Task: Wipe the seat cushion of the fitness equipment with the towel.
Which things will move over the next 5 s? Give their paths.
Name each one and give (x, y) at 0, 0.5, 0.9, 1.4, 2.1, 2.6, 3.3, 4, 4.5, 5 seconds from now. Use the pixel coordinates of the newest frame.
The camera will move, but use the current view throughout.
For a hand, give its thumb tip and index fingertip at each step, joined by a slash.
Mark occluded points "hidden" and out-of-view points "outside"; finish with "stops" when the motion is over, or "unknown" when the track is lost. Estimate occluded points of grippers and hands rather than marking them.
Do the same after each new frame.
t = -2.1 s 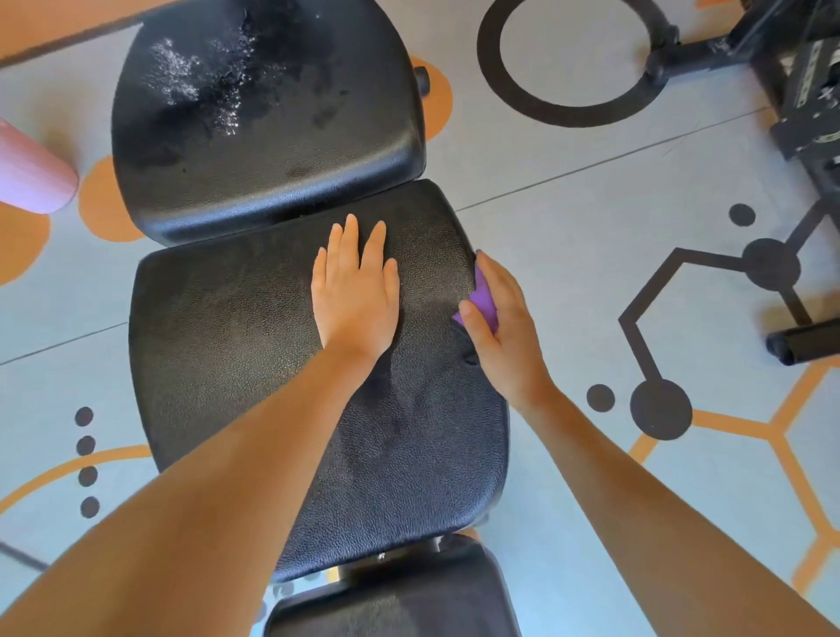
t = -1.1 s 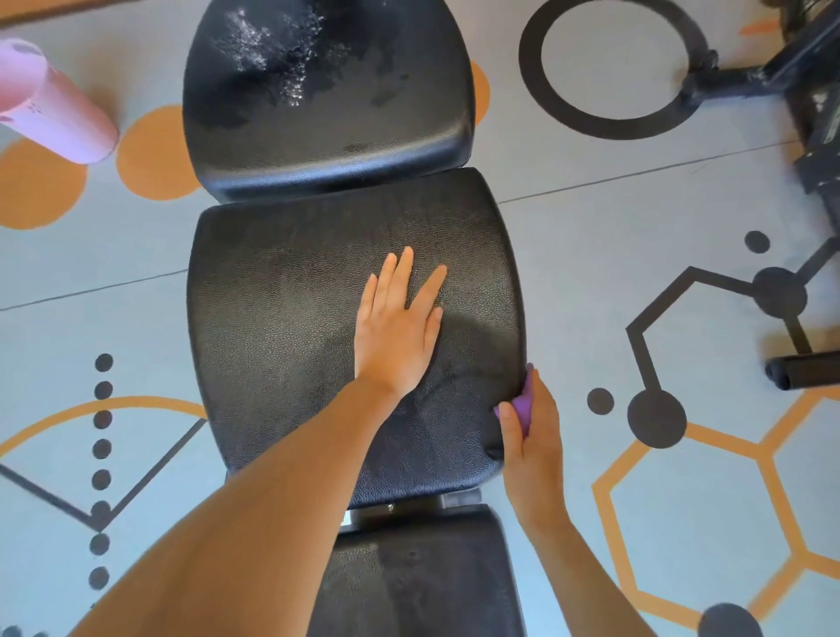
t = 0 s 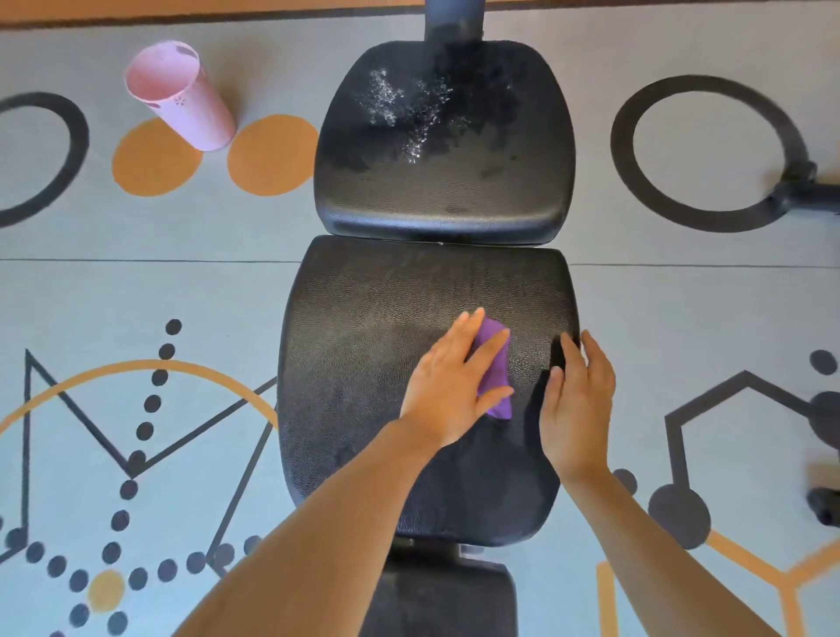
purple towel: (492, 368) (401, 318) (300, 277) (314, 267) (306, 293) (302, 310) (292, 366) (290, 400) (293, 401) (286, 435)
left hand: (506, 386)/(494, 334) (403, 327)/(407, 294) (302, 277)/(301, 246) (320, 264)/(311, 233) (314, 296)/(297, 257) (309, 311)/(299, 272) (303, 368)/(282, 326) (303, 400)/(278, 359) (305, 401)/(272, 366) (296, 438)/(279, 396)
right hand: (561, 365)/(566, 340) (503, 348)/(512, 322) (362, 298)/(376, 273) (366, 300)/(379, 272) (364, 299)/(379, 270) (364, 300)/(378, 270) (365, 419)/(376, 380) stops

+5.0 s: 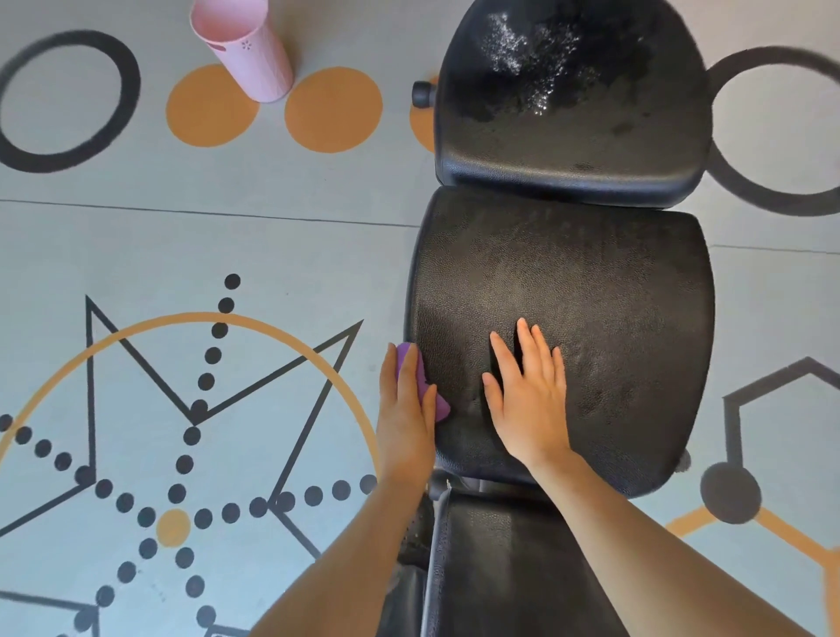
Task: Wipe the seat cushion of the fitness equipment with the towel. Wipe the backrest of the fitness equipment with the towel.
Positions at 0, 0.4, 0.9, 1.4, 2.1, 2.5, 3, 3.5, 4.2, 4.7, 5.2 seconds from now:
purple towel: (419, 381) (473, 314) (672, 253) (654, 98) outside (506, 18) (509, 37) (502, 43) (499, 26) (484, 35) (481, 39)
left hand: (428, 385)/(412, 343) (483, 317)/(477, 261) (683, 254)/(655, 185) (668, 98)/(636, 33) outside (513, 25)/outside (515, 37)/(502, 16) (504, 59)/outside (500, 31)/outside (495, 22)/(489, 13) (489, 32)/(481, 27)
right hand: (492, 371)/(500, 338) (561, 357)/(578, 306) (784, 299)/(788, 244) (786, 132)/(770, 85) outside (568, 28)/(580, 7) (563, 30)/(573, 14) stops

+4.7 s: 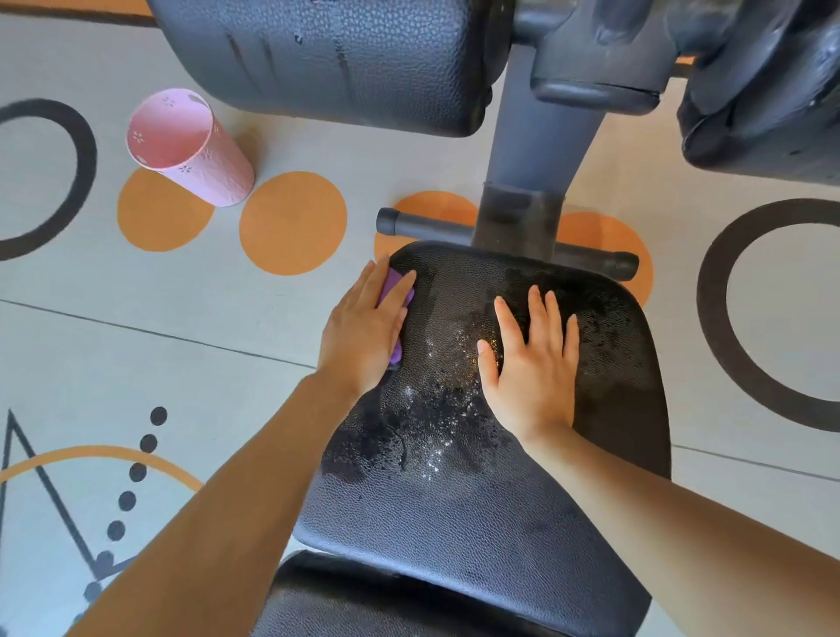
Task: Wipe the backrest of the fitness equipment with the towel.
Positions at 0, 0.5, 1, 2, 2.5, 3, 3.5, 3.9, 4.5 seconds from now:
purple towel: (390, 315) (378, 331) (429, 262) (427, 344) (420, 372) (457, 285) (462, 283) (459, 333) (473, 309)
left hand: (402, 307)/(404, 277) (385, 335)/(387, 303) (432, 271)/(437, 219) (434, 355)/(446, 301) (423, 389)/(440, 331) (467, 301)/(476, 241) (467, 302)/(481, 238) (462, 360)/(484, 299) (478, 327)/(496, 278)
right hand: (487, 339)/(505, 300) (488, 340)/(507, 300) (487, 339)/(504, 301) (488, 340)/(506, 301) (490, 338)/(508, 301) (531, 357)/(552, 320) stops

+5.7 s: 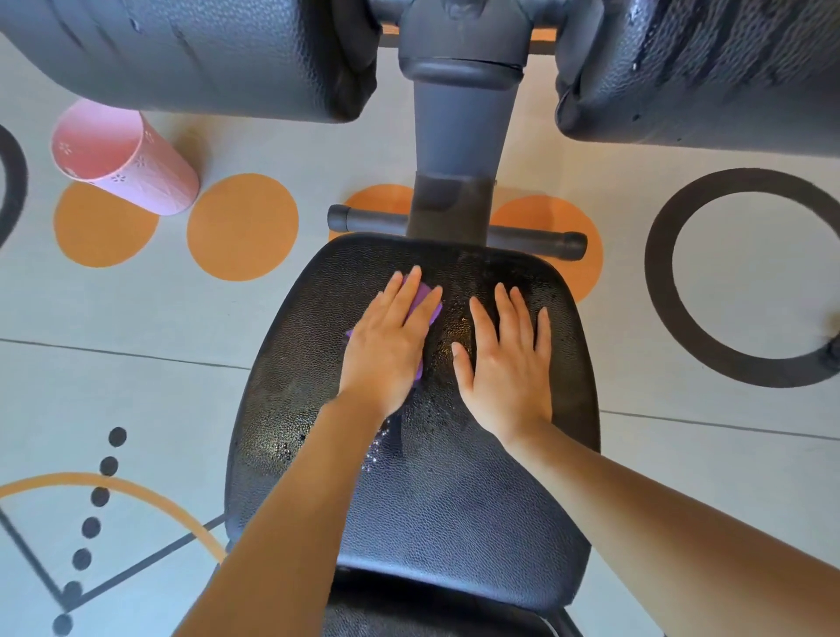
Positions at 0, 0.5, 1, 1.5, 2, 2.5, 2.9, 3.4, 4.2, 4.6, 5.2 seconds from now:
purple towel: (406, 330) (381, 427) (381, 421) (383, 381) (370, 408) (352, 446) (348, 410) (343, 372) (323, 383) (308, 388) (283, 428)
left hand: (413, 342)/(433, 287) (384, 459)/(404, 393) (388, 444)/(400, 386) (394, 399)/(403, 340) (378, 424)/(390, 364) (360, 449)/(370, 403) (356, 418)/(362, 374) (352, 371)/(353, 332) (326, 388)/(329, 349) (317, 386)/(318, 350) (290, 425)/(291, 384)
right hand: (461, 339)/(481, 299) (463, 391)/(480, 350) (449, 405)/(470, 363) (450, 405)/(471, 363) (450, 405)/(471, 363) (449, 406)/(469, 361) (450, 406)/(469, 364) (421, 413)/(434, 368) stops

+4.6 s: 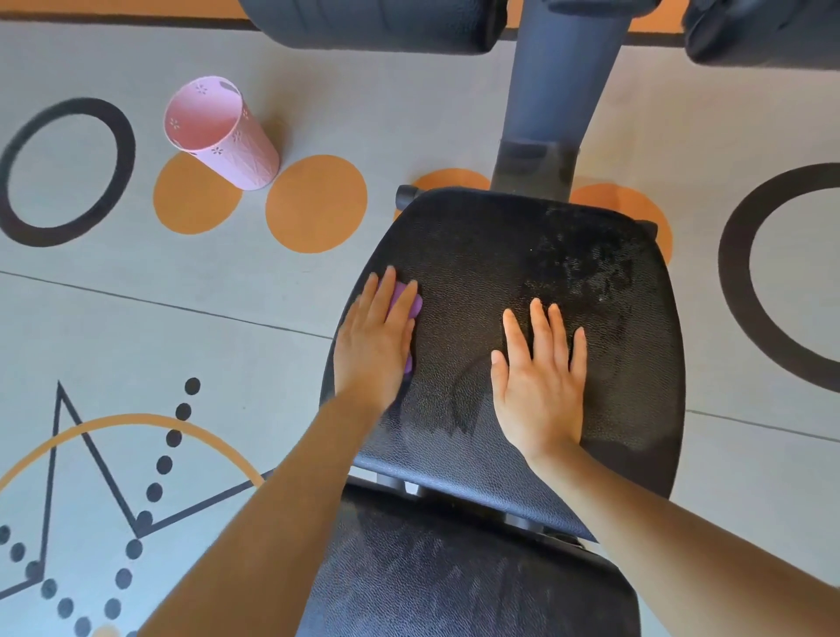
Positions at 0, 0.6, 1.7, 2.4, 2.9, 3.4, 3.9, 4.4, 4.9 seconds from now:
purple towel: (396, 323) (374, 355) (417, 413) (459, 424) (435, 403) (400, 366) (381, 239) (411, 213) (405, 222)
left hand: (405, 321)/(408, 289) (381, 352)/(382, 317) (438, 420)/(429, 382) (483, 434)/(481, 395) (445, 420)/(443, 378) (408, 377)/(412, 337) (381, 237)/(386, 202) (418, 214)/(421, 178) (415, 217)/(420, 184)
right hand: (504, 350)/(517, 312) (503, 350)/(517, 311) (525, 389)/(530, 346) (560, 387)/(562, 346) (557, 389)/(561, 346) (536, 359)/(541, 322) (446, 245)/(466, 215) (443, 240)/(466, 216) (441, 239)/(465, 213)

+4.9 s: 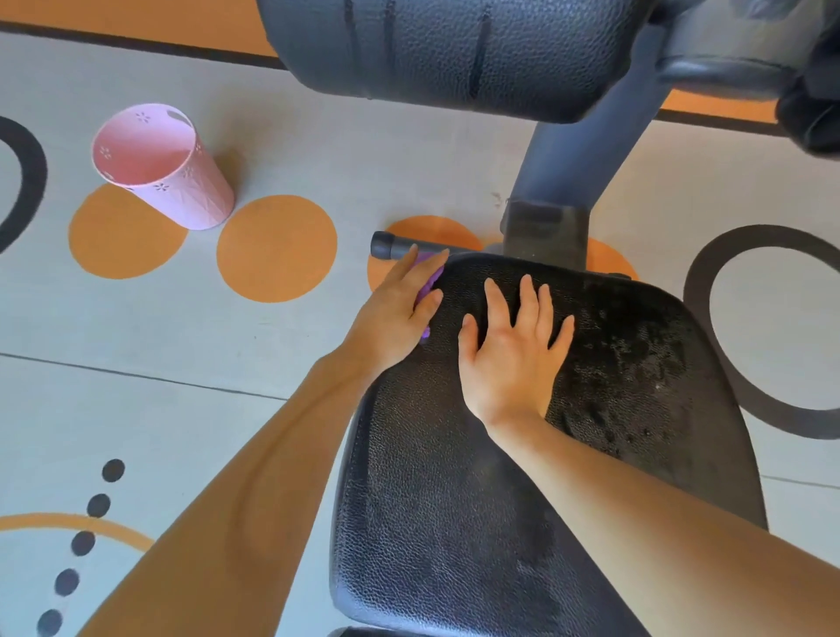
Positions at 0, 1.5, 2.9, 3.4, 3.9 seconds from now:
purple towel: (424, 293) (370, 386) (333, 543) (515, 408) (501, 428)
left hand: (438, 289)/(441, 250) (380, 387)/(377, 342) (354, 551)/(335, 495) (540, 425)/(529, 376) (420, 435)/(398, 388)
right hand: (473, 316)/(494, 284) (471, 320)/(490, 284) (448, 459)/(451, 411) (612, 442)/(611, 394) (485, 447)/(506, 381)

